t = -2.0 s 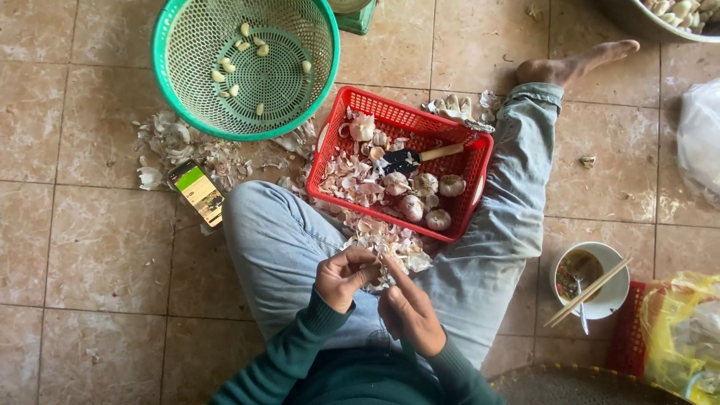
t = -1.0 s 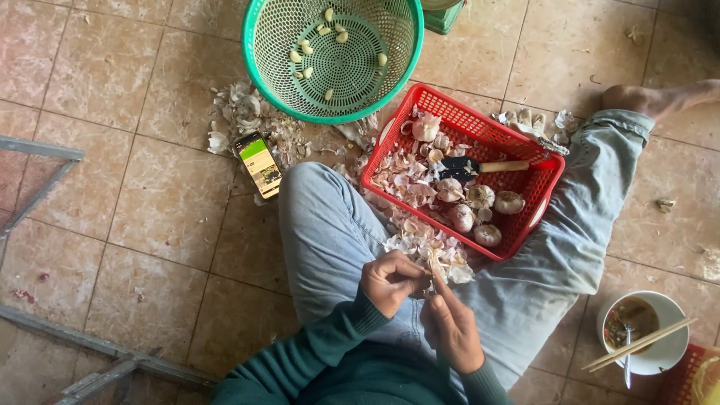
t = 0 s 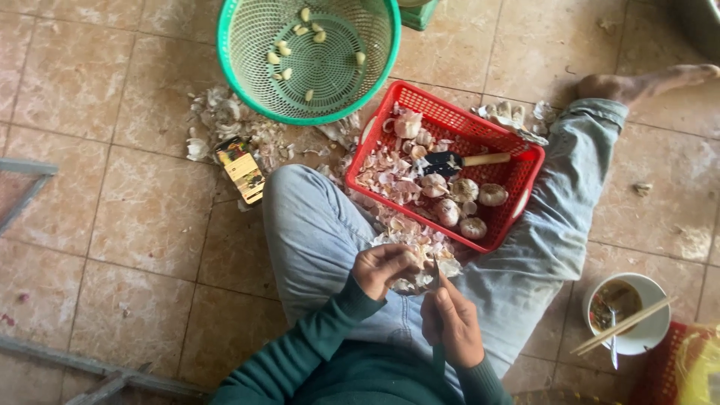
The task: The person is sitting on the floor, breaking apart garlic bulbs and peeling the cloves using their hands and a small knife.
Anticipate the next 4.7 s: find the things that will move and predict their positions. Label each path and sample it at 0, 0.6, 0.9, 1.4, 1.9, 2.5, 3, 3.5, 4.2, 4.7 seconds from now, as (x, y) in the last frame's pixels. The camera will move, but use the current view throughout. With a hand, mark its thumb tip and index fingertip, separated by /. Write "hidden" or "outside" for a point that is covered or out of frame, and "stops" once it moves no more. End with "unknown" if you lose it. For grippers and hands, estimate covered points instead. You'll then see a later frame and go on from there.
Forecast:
garlic clove: (415, 263) (417, 277) (417, 279) (403, 269) (414, 275) (414, 280) (410, 273) (409, 277) (406, 276) (394, 263)
left hand: (407, 261)/(410, 250) (413, 283)/(414, 274) (414, 288)/(415, 279) (399, 278)/(402, 261) (412, 285)/(411, 271) (410, 289)/(412, 278) (408, 285)/(409, 270) (401, 295)/(407, 266) (403, 296)/(403, 262) (397, 273)/(394, 254)
right hand: (440, 291)/(430, 262) (419, 305)/(420, 266) (423, 303)/(417, 273) (429, 302)/(427, 265) (421, 307)/(419, 267) (431, 296)/(424, 268) (426, 305)/(429, 265) (410, 312)/(418, 268) (411, 311)/(416, 271) (436, 294)/(437, 263)

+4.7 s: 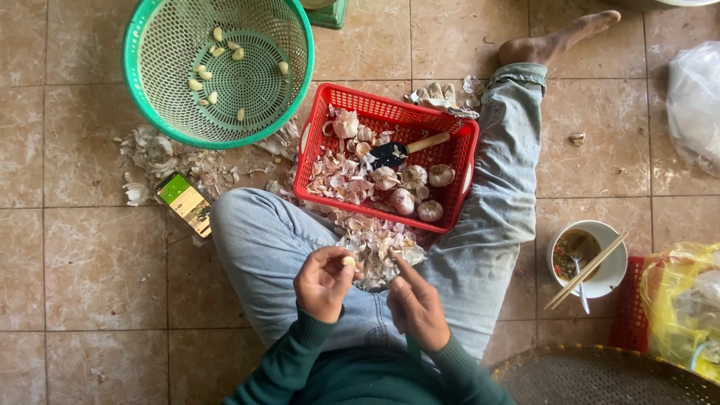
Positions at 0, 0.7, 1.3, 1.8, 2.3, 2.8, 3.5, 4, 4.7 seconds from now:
small green-handled knife: (405, 311) (391, 307) (411, 287) (416, 273) (420, 274) (408, 278) (392, 304) (393, 309) (397, 300)
garlic clove: (349, 262) (366, 266) (298, 198) hidden hidden hidden hidden hidden hidden
garlic clove: hidden hidden hidden hidden (358, 139) (361, 206) (373, 255) stops
left hand: (354, 272)/(347, 253) (365, 277)/(357, 267) (296, 201)/(297, 194) (337, 137)/(345, 129) (356, 145)/(360, 133) (355, 216)/(356, 199) (378, 274)/(370, 252) (376, 276)/(368, 261) (368, 272)/(364, 256)
right hand: (396, 283)/(393, 252) (376, 294)/(371, 259) (405, 265)/(405, 239) (410, 250)/(410, 229) (416, 249)/(413, 230) (407, 255)/(395, 228) (391, 285)/(382, 251) (390, 284)/(380, 251) (397, 273)/(384, 265)

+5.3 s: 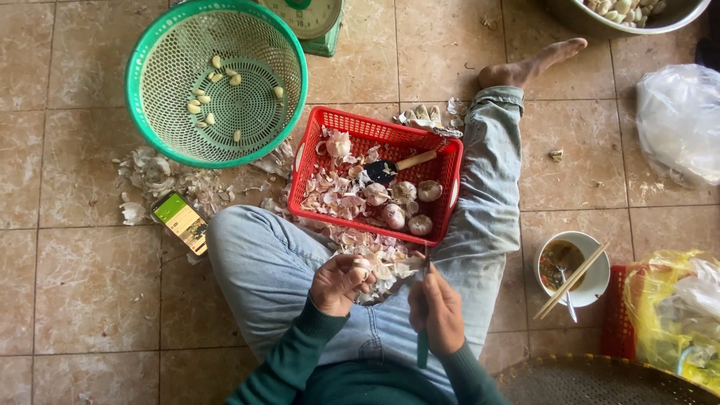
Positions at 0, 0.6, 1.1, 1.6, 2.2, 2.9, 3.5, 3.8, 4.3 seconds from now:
small green-handled knife: (425, 309) (391, 321) (392, 324) (398, 322) (400, 325) (395, 323) (398, 325) (394, 321) (395, 330)
garlic clove: (361, 267) (368, 284) (370, 289) (370, 281) (369, 290) (367, 286) (364, 284) (363, 278) (369, 285)
left hand: (358, 280)/(359, 260) (374, 301)/(365, 282) (372, 309)/(361, 288) (371, 295)/(366, 279) (369, 302)/(362, 291) (364, 297)/(363, 285) (354, 285)/(360, 273) (357, 282)/(360, 267) (372, 296)/(365, 275)
right hand: (425, 279)/(411, 267) (378, 310)/(372, 272) (390, 298)/(376, 276) (383, 307)/(384, 265) (390, 299)/(381, 271) (381, 312)/(374, 273) (386, 311)/(373, 269) stops

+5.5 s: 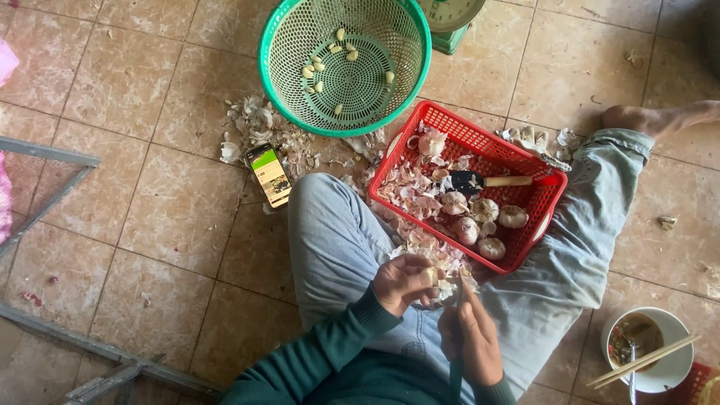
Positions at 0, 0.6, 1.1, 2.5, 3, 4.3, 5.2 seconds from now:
garlic clove: (430, 276) (433, 290) (435, 294) (397, 271) (418, 278) (427, 277) (340, 61)
left hand: (425, 281)/(429, 263) (434, 301)/(435, 286) (430, 306)/(429, 296) (397, 254)/(409, 251) (422, 288)/(424, 277) (422, 273)/(427, 270) (433, 247)/(433, 236)
right hand: (465, 305)/(460, 275) (443, 320)/(443, 284) (437, 323)/(439, 283) (432, 324)/(439, 283) (449, 317)/(456, 274) (452, 308)/(444, 272) (489, 292)/(457, 273)

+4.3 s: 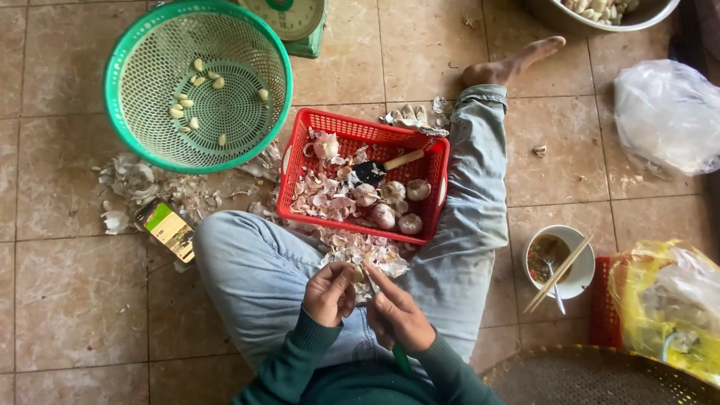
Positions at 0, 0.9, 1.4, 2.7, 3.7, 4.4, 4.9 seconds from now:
small green-handled knife: (387, 323) (398, 308) (394, 314) (378, 328) (382, 328) (391, 322) (403, 323)
garlic clove: (356, 273) (212, 93) stops
garlic clove: hidden hidden (346, 259) (350, 276) (351, 281) (350, 284) (346, 279)
left hand: (348, 272)/(352, 268) (352, 244)/(349, 234) (344, 265)/(348, 253) (348, 286)/(346, 267) (357, 296)/(347, 288) (350, 291)/(346, 274) (339, 285)/(341, 271)
right hand: (378, 294)/(365, 264) (410, 267)/(380, 260) (400, 276)/(376, 258) (367, 303)/(359, 267) (372, 302)/(359, 280) (386, 292)/(369, 276) (392, 293)/(387, 263)

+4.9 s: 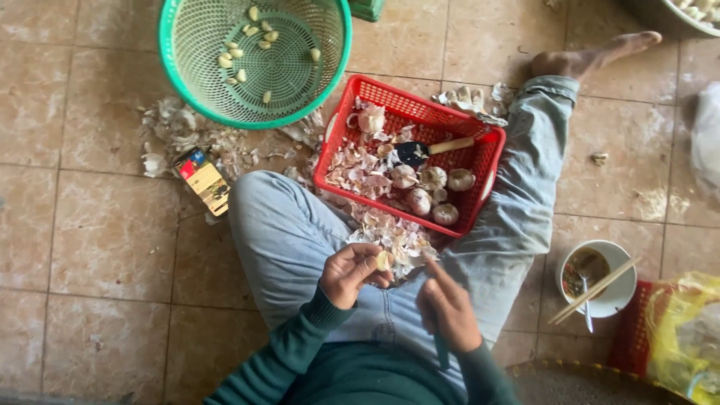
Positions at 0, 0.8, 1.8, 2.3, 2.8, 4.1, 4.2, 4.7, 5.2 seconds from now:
small green-handled knife: (435, 315) (415, 319) (424, 311) (432, 317) (425, 317) (446, 279) (445, 259) (437, 226) (472, 244)
green plastic colander: (255, 40) (255, 40) (255, 40) (255, 40) (255, 40) (255, 40) (255, 40) (256, 60) (488, 93)
garlic clove: (264, 44) (264, 44) (264, 44) (264, 44) (264, 44) (264, 44) (264, 44) (272, 61) hidden
garlic clove: (382, 261) (400, 276) (391, 271) (393, 267) (389, 264) hidden hidden hidden hidden
left hand: (376, 265)/(379, 251) (396, 284)/(395, 275) (384, 279)/(392, 261) (388, 279)/(388, 269) (378, 268)/(382, 254) (284, 148)/(302, 152) (273, 140)/(285, 141) (283, 165)/(276, 162) (382, 194)/(386, 193)
right hand: (429, 282)/(427, 251) (410, 293)/(398, 269) (422, 285)/(413, 259) (422, 289)/(425, 252) (417, 290)/(413, 254) (434, 251)/(449, 222) (430, 234)/(454, 201) (423, 221)/(446, 186) (477, 225)/(469, 227)

